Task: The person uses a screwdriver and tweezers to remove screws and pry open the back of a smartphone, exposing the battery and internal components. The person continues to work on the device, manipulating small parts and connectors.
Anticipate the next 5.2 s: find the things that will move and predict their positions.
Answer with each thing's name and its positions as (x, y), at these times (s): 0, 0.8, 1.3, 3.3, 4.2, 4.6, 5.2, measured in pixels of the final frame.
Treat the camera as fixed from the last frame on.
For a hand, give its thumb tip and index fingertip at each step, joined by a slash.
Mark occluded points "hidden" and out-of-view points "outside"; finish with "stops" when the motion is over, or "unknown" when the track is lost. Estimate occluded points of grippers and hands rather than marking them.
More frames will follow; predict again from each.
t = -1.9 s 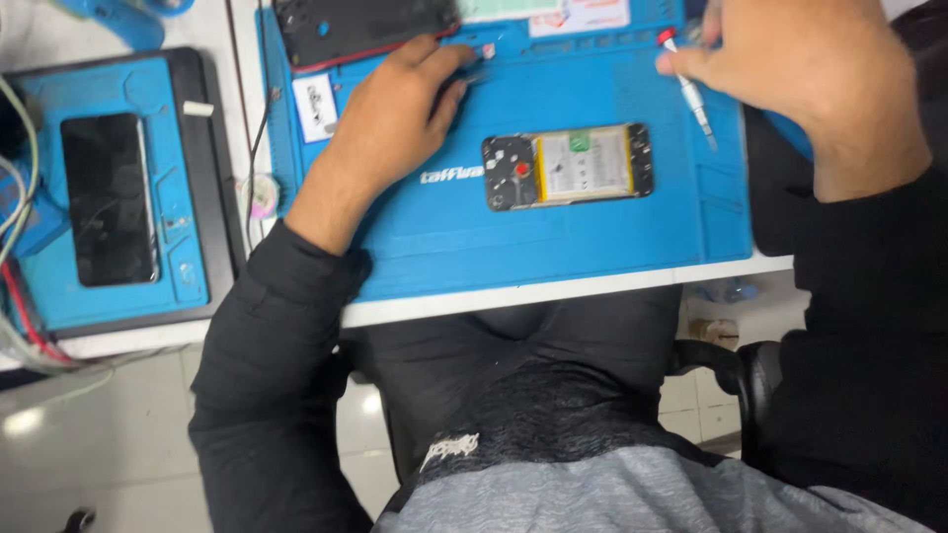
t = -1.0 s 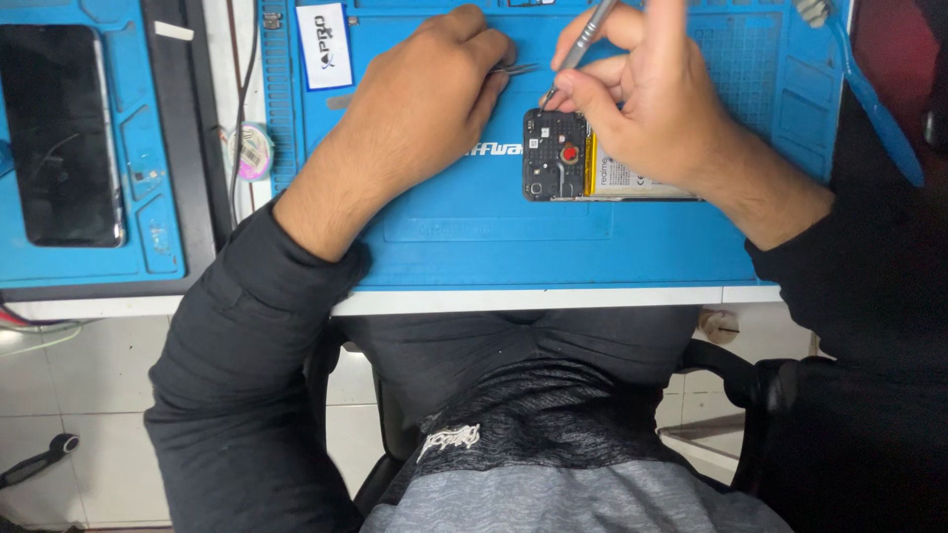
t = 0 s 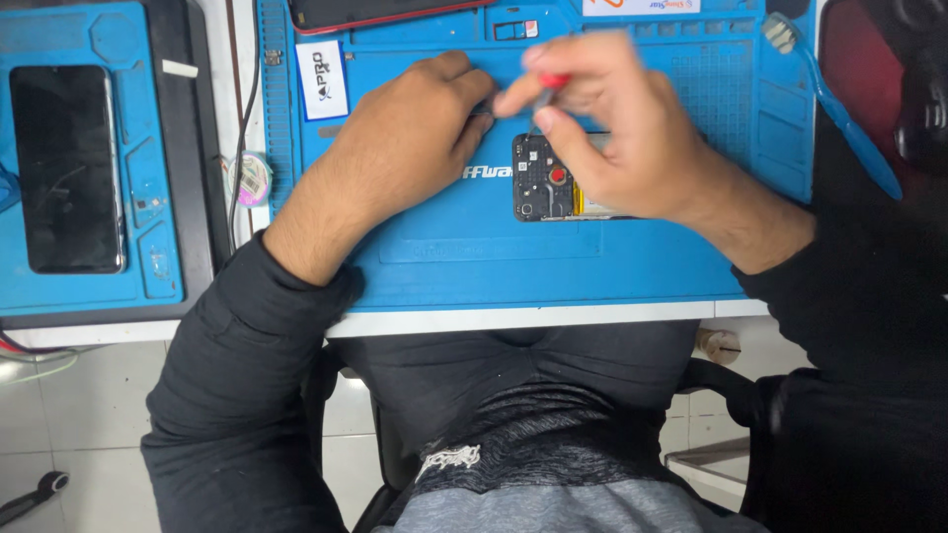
silver screwdriver with red cap: (544, 101) (533, 109) (532, 91) (603, 120) (563, 138) (558, 138) (546, 141)
metal tweezers: (430, 117) (421, 114) (426, 106) (389, 68) (457, 122) (467, 127) (471, 120)
opened smartphone with exposed battery: (607, 178) (607, 178) (607, 178) (603, 198) stops
left hand: (483, 122)/(485, 102) (483, 140)/(491, 121) (485, 137)/(499, 123) (462, 67)/(472, 54) (473, 136)/(511, 122) (497, 171)/(520, 156) (516, 171)/(522, 149)
right hand: (533, 113)/(540, 68) (527, 110)/(512, 88) (532, 123)/(522, 62) (604, 247)/(609, 144) (547, 155)/(560, 81) (541, 159)/(553, 84) (538, 180)/(516, 166)

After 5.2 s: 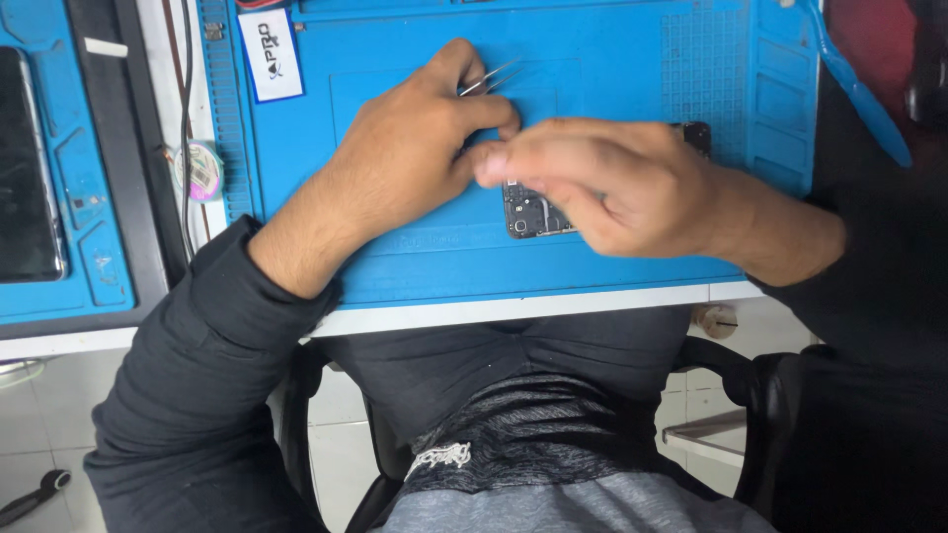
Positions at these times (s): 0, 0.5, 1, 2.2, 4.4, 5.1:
silver screwdriver with red cap: (542, 127) (531, 130) (536, 128) (552, 110) (576, 85) (542, 130)
metal tweezers: (452, 96) (457, 101) (456, 93) (402, 100) hidden hidden
left hand: (504, 155)/(511, 129) (510, 151)/(520, 125) (519, 159)/(521, 112) (465, 125)/(467, 100) unknown
right hand: (531, 170)/(507, 159) (538, 153)/(511, 138) (539, 150)/(517, 110) (547, 122)/(550, 68) (611, 59)/(605, 74) (534, 135)/(541, 71)

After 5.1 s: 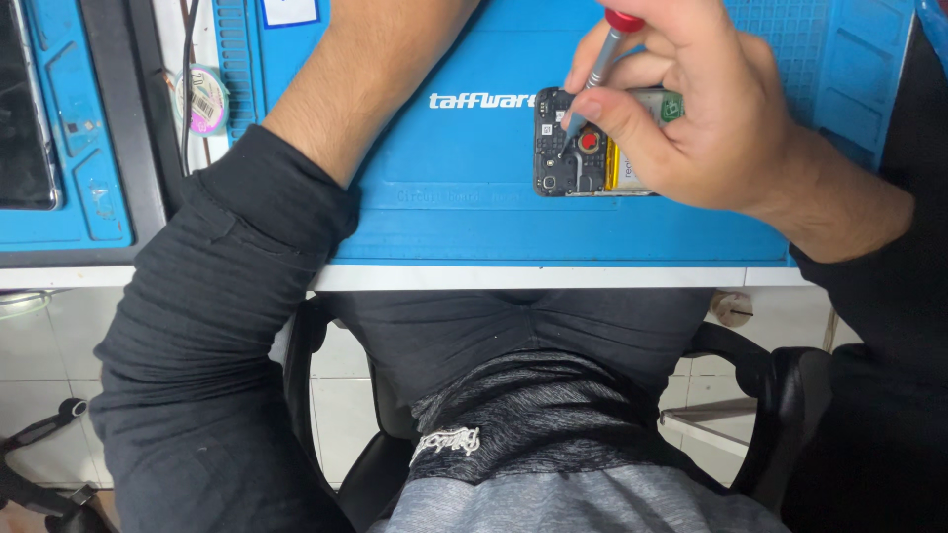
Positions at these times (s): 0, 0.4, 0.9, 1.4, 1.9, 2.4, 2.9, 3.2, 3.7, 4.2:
silver screwdriver with red cap: (597, 77) (579, 131) (582, 139) (595, 143) (596, 149) (598, 151) (600, 149) (591, 150) (599, 134) (597, 131)
metal tweezers: hidden hidden (415, 13) (451, 121) (441, 114) (436, 121) (435, 124) (432, 121) (437, 120) (443, 115)
right hand: (584, 84)/(607, 1) (552, 144)/(581, 85) (579, 185)/(598, 129) (601, 170)/(619, 142) (601, 164)/(611, 144) (596, 186)/(612, 160) (588, 193)/(589, 168) (571, 184)/(585, 137) (580, 137)/(598, 99) (579, 135)/(598, 91)

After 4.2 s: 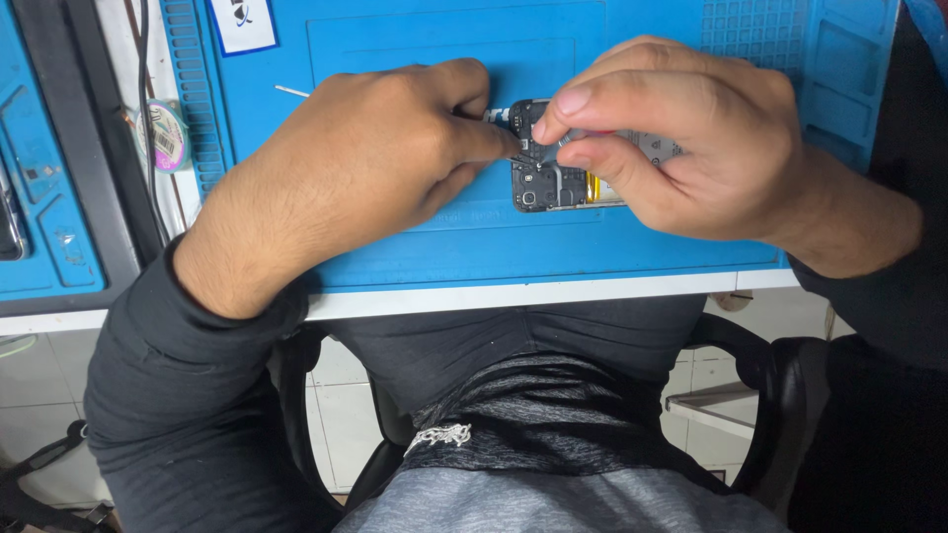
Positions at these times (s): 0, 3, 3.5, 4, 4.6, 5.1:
silver screwdriver with red cap: (566, 141) (685, 66) (581, 18) (653, 29) (673, 40) (652, 66)
metal tweezers: (409, 126) hidden (372, 34) (450, 55) (453, 73) (450, 68)
opened smartphone with exposed battery: (625, 152) (625, 159) (514, 133) (519, 131) (502, 152) (493, 154)
right hand: (549, 144)/(562, 101) (657, 223)/(651, 99) (577, 151)/(570, 44) (676, 23)/(677, 24) (659, 42)/(691, 16) (638, 86)/(647, 38)

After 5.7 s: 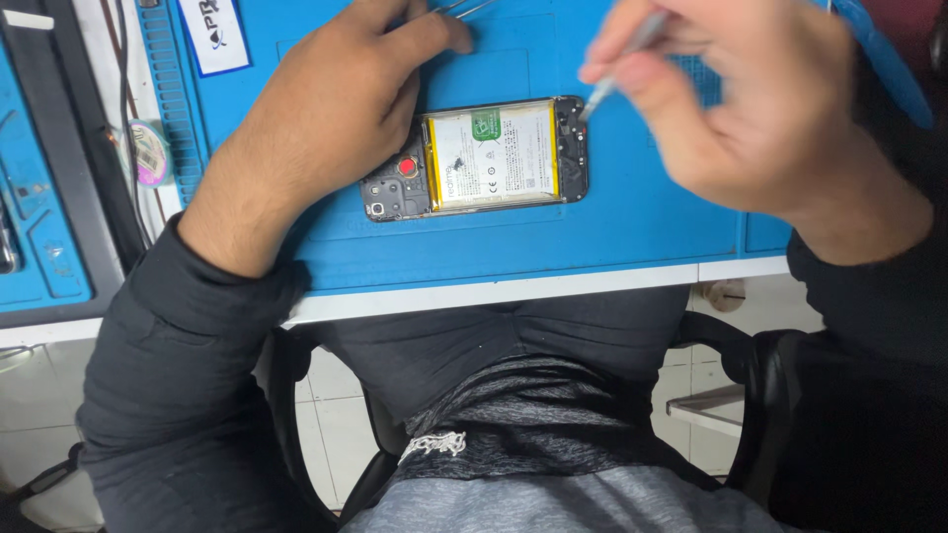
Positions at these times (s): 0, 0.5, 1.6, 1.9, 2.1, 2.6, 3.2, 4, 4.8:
silver screwdriver with red cap: (633, 52) hidden (613, 38) (591, 74) (618, 51) (599, 55) (604, 42) (603, 43) (610, 67)
metal tweezers: (407, 28) (416, 25) (420, 76) (412, 75) (424, 83) (430, 88) (434, 89) (434, 93) (408, 58)
left hand: (419, 67)/(449, 49) (415, 67)/(467, 36) (444, 82)/(479, 38) (462, 85)/(493, 38) (466, 99)/(496, 63) (491, 120)/(514, 88) (484, 123)/(507, 95) (478, 119)/(503, 99) (455, 70)/(474, 57)
right hand: (648, 120)/(642, 91) outside (609, 40)/(619, 12) (599, 88)/(601, 48) (608, 75)/(608, 48) (591, 76)/(598, 44) (591, 79)/(600, 47) (611, 85)/(623, 47) (609, 85)/(625, 42)

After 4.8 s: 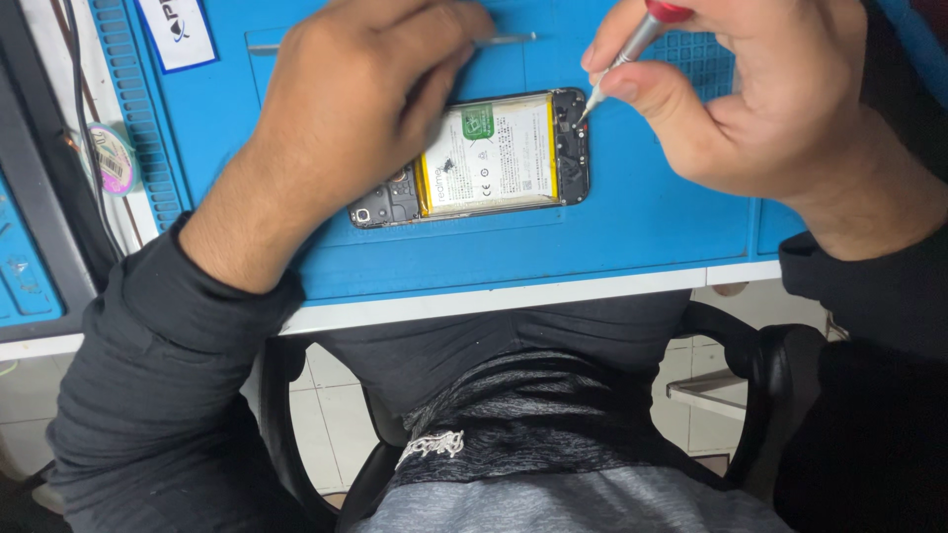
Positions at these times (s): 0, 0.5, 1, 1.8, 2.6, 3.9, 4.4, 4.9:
silver screwdriver with red cap: (628, 53) (612, 105) (636, 84) (614, 99) (623, 62) (654, 52) (650, 65) (632, 83)
metal tweezers: (394, 43) (379, 27) (363, 11) (419, 90) (423, 92) hidden hidden hidden
right hand: (626, 73)/(647, 25) (597, 114)/(622, 85) (614, 73)/(633, 41) (597, 136)/(619, 72) (623, 77)/(664, 28) (639, 55)/(665, 42) (632, 68)/(669, 16) (601, 119)/(644, 53)

